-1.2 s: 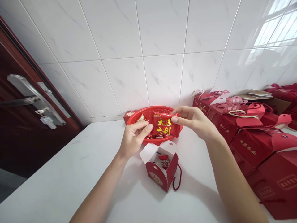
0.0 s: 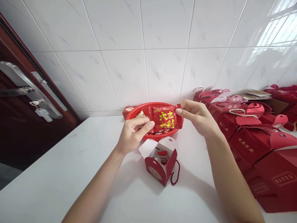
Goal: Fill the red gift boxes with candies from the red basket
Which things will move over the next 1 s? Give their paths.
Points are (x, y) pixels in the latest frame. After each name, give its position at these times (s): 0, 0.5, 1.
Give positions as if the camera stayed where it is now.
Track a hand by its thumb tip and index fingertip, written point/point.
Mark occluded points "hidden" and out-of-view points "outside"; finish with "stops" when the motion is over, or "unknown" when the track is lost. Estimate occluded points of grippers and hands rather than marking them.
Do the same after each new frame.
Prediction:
red snack packet with yellow characters: (166, 119) (167, 120) (166, 126)
left hand: (153, 122)/(140, 133) (156, 125)/(147, 135) (157, 135)/(156, 140)
right hand: (175, 109)/(182, 116) (175, 109)/(180, 116) (169, 114)/(176, 120)

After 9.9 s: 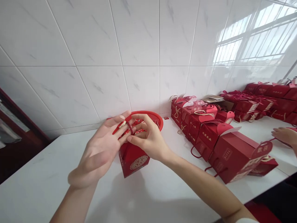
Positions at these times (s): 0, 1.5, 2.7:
left hand: (112, 149)/(126, 119) (174, 178)/(177, 180) (179, 181)/(182, 181)
right hand: (127, 140)/(131, 120) (217, 109)/(218, 104) (202, 118)/(199, 111)

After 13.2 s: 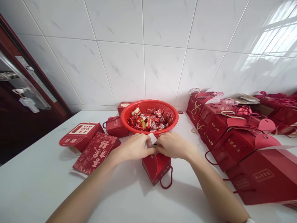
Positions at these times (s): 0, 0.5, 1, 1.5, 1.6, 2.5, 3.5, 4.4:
small red gift box with cord handles: (156, 164) (157, 168) (163, 173) (175, 176) (175, 176) (164, 169) hidden (154, 160)
left hand: (154, 151)/(149, 151) (140, 178)/(146, 153) (145, 174)/(146, 156) (158, 160)/(161, 164) (157, 160)/(164, 165) (148, 154)/(152, 154) (143, 135)/(141, 136) (154, 113)/(148, 119)

